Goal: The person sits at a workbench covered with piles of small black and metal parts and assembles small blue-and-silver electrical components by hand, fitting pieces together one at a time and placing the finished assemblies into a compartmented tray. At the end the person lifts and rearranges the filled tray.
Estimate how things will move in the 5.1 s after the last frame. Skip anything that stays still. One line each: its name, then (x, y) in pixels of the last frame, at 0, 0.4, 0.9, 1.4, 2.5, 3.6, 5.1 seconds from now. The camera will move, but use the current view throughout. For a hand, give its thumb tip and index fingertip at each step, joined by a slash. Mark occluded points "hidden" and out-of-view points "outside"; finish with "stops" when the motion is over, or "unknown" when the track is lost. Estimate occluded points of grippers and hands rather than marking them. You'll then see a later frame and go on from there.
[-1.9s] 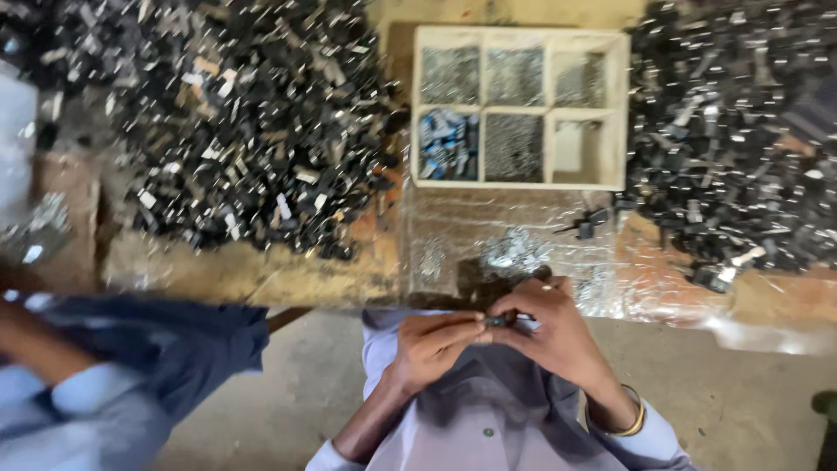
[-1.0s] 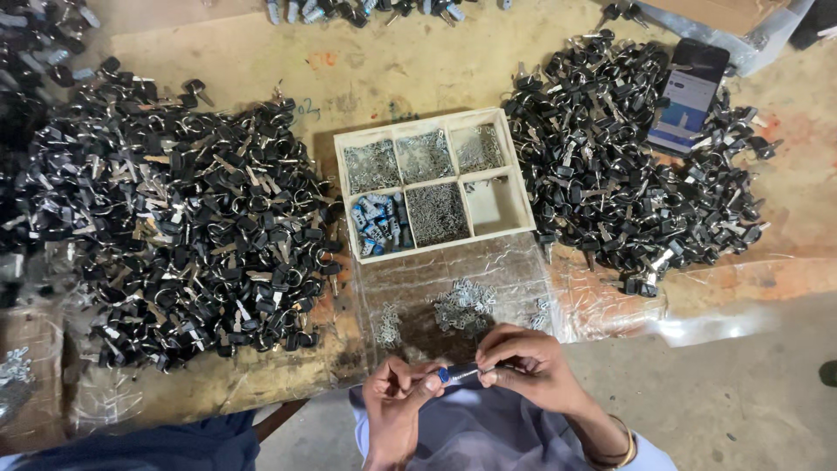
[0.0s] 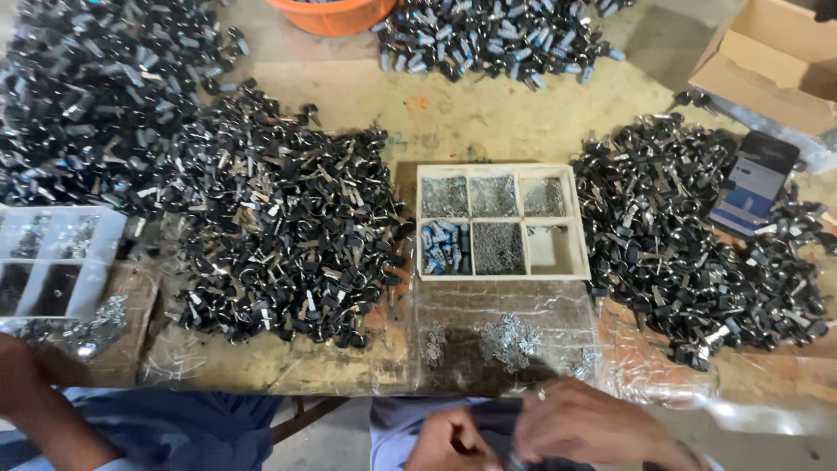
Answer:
bunch of black-headed keys: hidden hidden (702, 315) (566, 300) hidden hidden hidden
left hand: (494, 451)/(466, 438) (489, 446)/(483, 434) (443, 274)/(440, 267) (452, 251)/(445, 250) (481, 260)/(479, 241) (484, 269)/(479, 252) (485, 270)/(481, 253)
right hand: (534, 453)/(522, 452) (636, 286)/(645, 265) (676, 300)/(683, 293) (565, 311)/(573, 295) (506, 252)/(505, 243) (500, 261)/(494, 247) (501, 266)/(495, 251)

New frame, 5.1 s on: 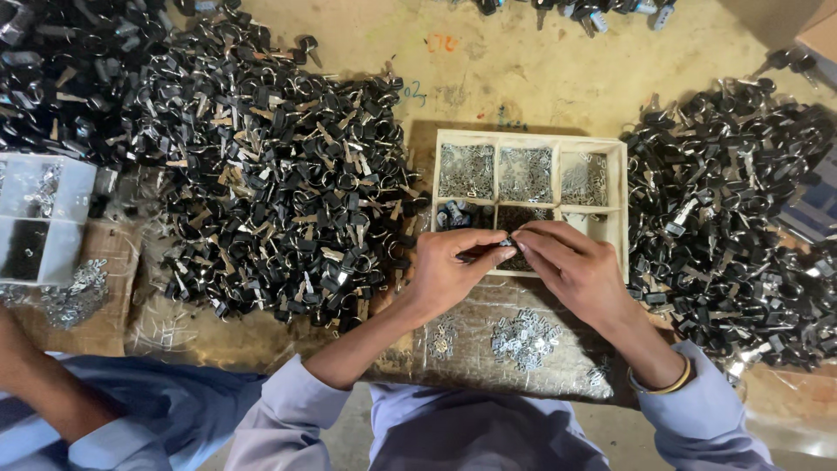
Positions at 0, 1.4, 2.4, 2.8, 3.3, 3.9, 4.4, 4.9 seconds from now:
right hand: (526, 250)/(521, 234) (532, 237)/(525, 222) (518, 252)/(510, 242) (536, 238)/(538, 233) (524, 243)/(521, 233) (527, 247)/(521, 234) (521, 257)/(516, 240) (521, 266)/(518, 243)

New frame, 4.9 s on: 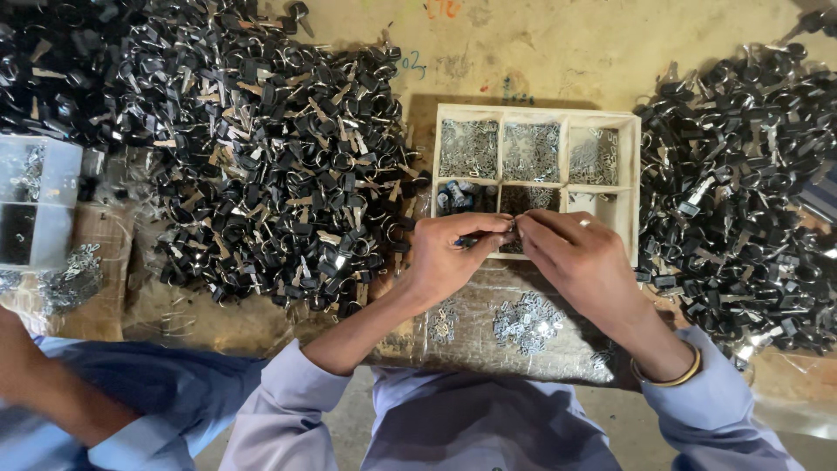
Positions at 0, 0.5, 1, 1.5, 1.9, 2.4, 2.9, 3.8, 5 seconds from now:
blue and silver lock cylinder: (505, 226) (504, 222) (503, 221) (508, 222) (513, 221) (508, 219) (439, 314) (465, 363) (481, 359)
left hand: (499, 237)/(504, 220) (498, 235)/(502, 218) (498, 234)/(503, 218) (504, 230)/(505, 216) (504, 230)/(506, 217) (501, 231)/(502, 216) (432, 325)/(423, 308) (463, 376)/(459, 357) (475, 375)/(472, 356)
right hand: (528, 245)/(525, 220) (527, 241)/(519, 216) (533, 241)/(517, 214) (539, 230)/(517, 209) (646, 191)/(645, 173) (595, 302)/(609, 283) (496, 346)/(511, 330) (500, 394)/(495, 384) (514, 381)/(513, 362)

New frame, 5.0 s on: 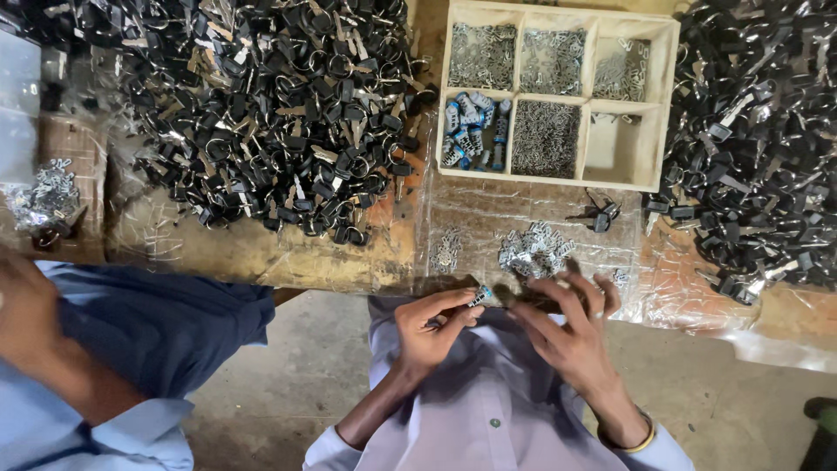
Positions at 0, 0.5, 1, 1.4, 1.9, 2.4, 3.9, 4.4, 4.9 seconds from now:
blue and silver lock cylinder: (479, 297) (479, 299) (490, 298) (475, 300) (478, 298) (483, 297) (460, 292) (462, 292) (454, 298)
left hand: (472, 312)/(470, 294) (477, 311)/(473, 292) (478, 313)/(480, 302) (470, 314)/(466, 295) (473, 312)/(468, 293) (471, 313)/(473, 298) (459, 306)/(451, 290) (461, 305)/(453, 290) (450, 310)/(445, 297)
right hand: (512, 318)/(513, 298) (512, 308)/(514, 297) (498, 313)/(511, 294) (503, 316)/(512, 289) (512, 307)/(505, 289) (491, 313)/(495, 290) (510, 321)/(497, 302) (476, 300)/(482, 288) (466, 305)/(464, 284)

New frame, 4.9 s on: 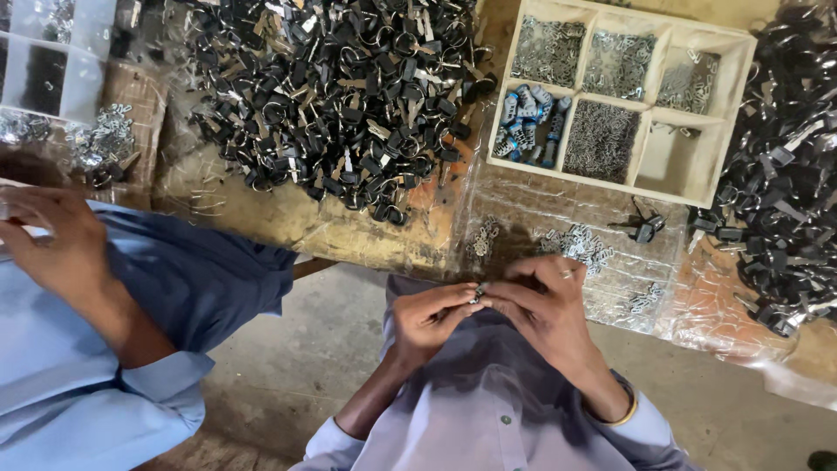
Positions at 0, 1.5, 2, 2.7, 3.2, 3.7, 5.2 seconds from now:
bunch of black-headed keys: (643, 225) (643, 225) (643, 225) (643, 225) (643, 225) (643, 225) (570, 274)
blue and silver lock cylinder: (477, 293) (513, 304) (527, 333) (498, 302) (503, 300) (515, 294) (516, 279)
left hand: (472, 304)/(469, 290) (499, 314)/(503, 305) (516, 342)/(517, 325) (491, 316)/(489, 296) (495, 313)/(493, 294) (500, 307)/(505, 290) (512, 278)/(520, 267)
right hand: (490, 301)/(491, 280) (517, 322)/(522, 311) (583, 343)/(591, 330) (585, 331)/(596, 319) (572, 343)/(571, 335) (520, 314)/(532, 295) (558, 284)/(557, 266)

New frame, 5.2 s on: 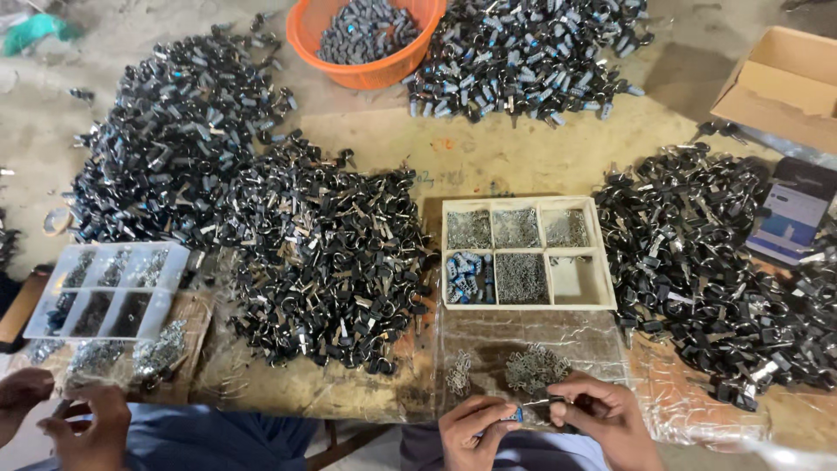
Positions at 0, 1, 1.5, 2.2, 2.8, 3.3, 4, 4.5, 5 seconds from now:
bunch of black-headed keys: hidden hidden hidden (676, 336) (602, 334) hidden hidden hidden hidden
blue and silver lock cylinder: hidden hidden hidden hidden hidden (490, 278) (508, 287) (509, 296) (513, 300)
left hand: (508, 417)/(510, 403) (522, 439)/(511, 412) (479, 341)/(478, 326) (486, 284)/(484, 273) (490, 297)/(484, 277) (502, 288)/(500, 271) (506, 300)/(505, 279) (512, 307)/(507, 287) (513, 307)/(511, 291)
right hand: (554, 415)/(546, 396) (736, 309)/(734, 314) (667, 341)/(670, 309) (688, 346)/(683, 321) (627, 342)/(621, 324) (519, 299)/(523, 287) (532, 286)/(534, 275) (526, 292)/(519, 280) (530, 297)/(522, 290)

